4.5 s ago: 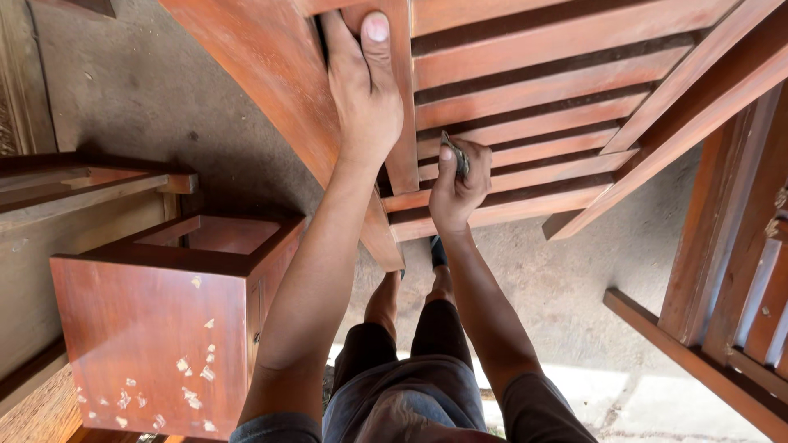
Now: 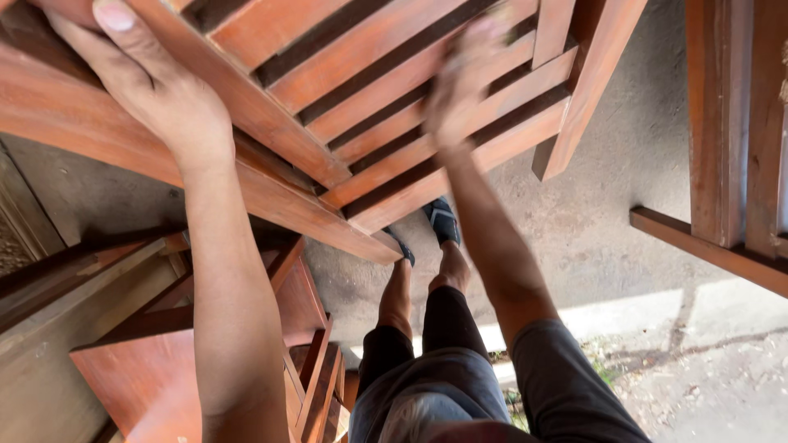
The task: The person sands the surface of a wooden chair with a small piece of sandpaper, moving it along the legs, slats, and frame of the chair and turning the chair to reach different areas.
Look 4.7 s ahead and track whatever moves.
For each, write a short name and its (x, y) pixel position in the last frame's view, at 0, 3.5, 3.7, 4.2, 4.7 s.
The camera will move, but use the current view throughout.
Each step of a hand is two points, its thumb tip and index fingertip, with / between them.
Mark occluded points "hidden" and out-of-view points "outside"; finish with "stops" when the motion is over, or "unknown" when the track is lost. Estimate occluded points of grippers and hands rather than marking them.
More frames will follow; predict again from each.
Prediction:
small folded piece of sandpaper: (490, 25) (375, 159) (384, 154) (353, 108) (301, 103)
right hand: (445, 70)/(457, 38) (362, 162)/(376, 149) (385, 150)/(393, 137) (360, 111)/(387, 81) (310, 111)/(339, 84)

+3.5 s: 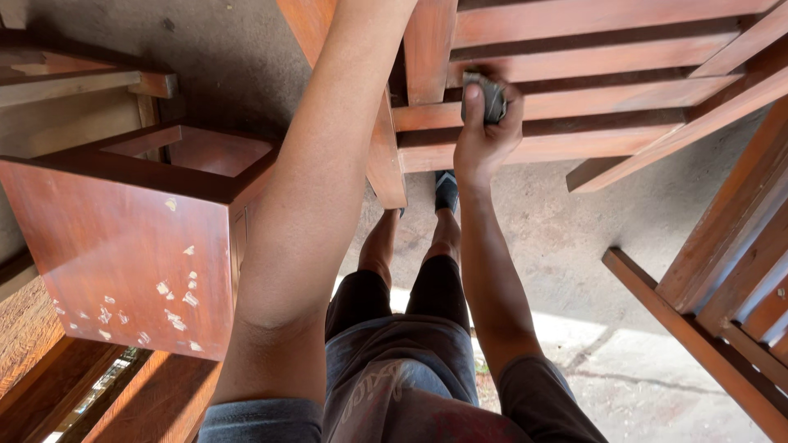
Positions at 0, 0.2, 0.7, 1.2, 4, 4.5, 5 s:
small folded piece of sandpaper: (485, 97) (509, 96) (603, 20) outside (464, 51) (463, 46) (482, 77)
right hand: (471, 94)/(490, 85) (518, 92)/(526, 80) (627, 28)/(668, 3) outside (459, 32)/(461, 41) (459, 39)/(466, 41) (481, 65)/(491, 62)

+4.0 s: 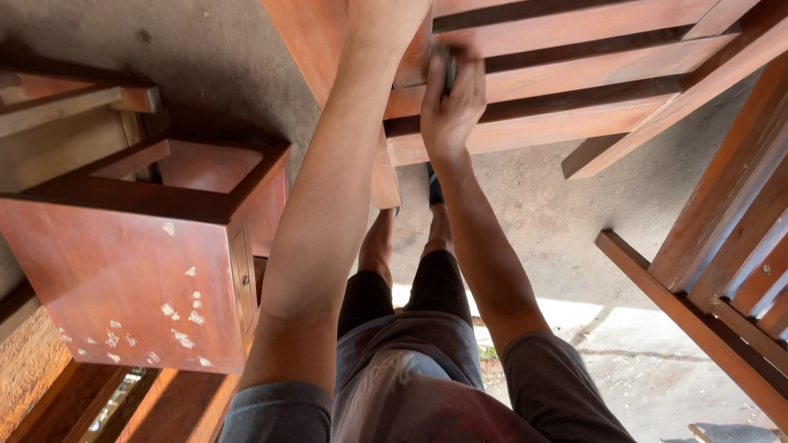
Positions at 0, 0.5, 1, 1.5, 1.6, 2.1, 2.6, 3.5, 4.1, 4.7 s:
small folded piece of sandpaper: (448, 71) (447, 68) (467, 96) (577, 21) (562, 28) (569, 44) (546, 13) (528, 102) (691, 91) (422, 144)
right hand: (442, 54)/(444, 61) (443, 63)/(449, 63) (465, 86)/(475, 82) (544, 24)/(610, 17) (533, 37)/(590, 28) (566, 53)/(588, 29) (522, 50)/(542, 12) (549, 102)/(573, 93) (653, 84)/(687, 78) (418, 147)/(455, 122)

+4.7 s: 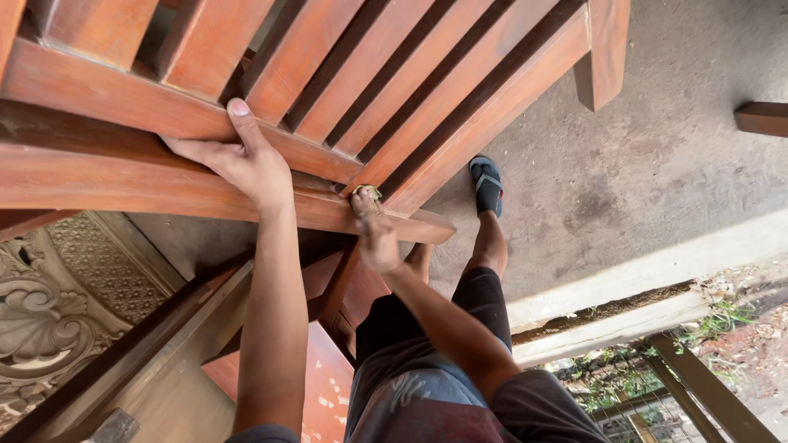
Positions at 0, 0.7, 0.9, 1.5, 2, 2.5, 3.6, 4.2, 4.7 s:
small folded piece of sandpaper: (366, 199) (376, 178) (435, 93) (473, 53) (351, 116) (315, 94) outside outside outside
left hand: (234, 106)/(157, 117) (217, 148)/(174, 127) (242, 147)/(188, 140) (255, 148)/(192, 147) (253, 147)/(191, 148) (257, 152)/(197, 150) (269, 159)/(205, 153) (287, 165)/(224, 163) (303, 170)/(250, 176)
right hand: (372, 200)/(371, 172) (369, 189)/(364, 168) (407, 122)/(417, 93) (426, 88)/(445, 62) (369, 108)/(379, 91) (354, 80)/(338, 68) outside outside outside

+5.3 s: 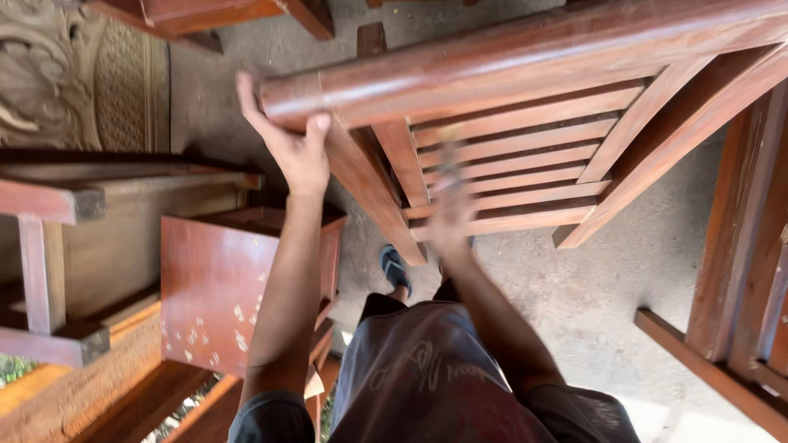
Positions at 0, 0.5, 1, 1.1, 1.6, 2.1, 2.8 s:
small folded piece of sandpaper: (448, 160) (383, 189) (446, 184) (440, 193) (374, 130) (382, 105) (375, 76)
left hand: (326, 114)/(242, 78) (342, 173)/(273, 122) (329, 160)/(262, 108) (330, 158)/(265, 109) (365, 162)/(342, 127) (384, 148)/(360, 139) (373, 98)/(341, 107)
right hand: (480, 188)/(464, 137) (381, 192)/(372, 188) (484, 188)/(463, 180) (470, 195)/(448, 183) (369, 141)/(387, 105) (374, 118)/(381, 103) (386, 61)/(399, 61)

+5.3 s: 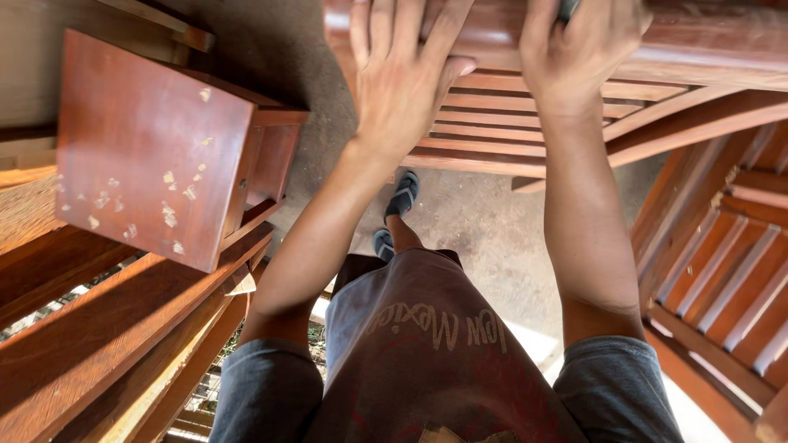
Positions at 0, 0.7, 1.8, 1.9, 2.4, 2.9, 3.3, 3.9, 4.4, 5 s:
small folded piece of sandpaper: (568, 7) (459, 289) hidden hidden outside outside outside outside outside outside
left hand: (469, 65)/outside (416, 279)/(424, 272) outside outside outside outside outside outside outside outside
right hand: outside/(552, 6) (445, 305)/(462, 306) outside outside outside outside outside outside outside (430, 422)/(450, 422)

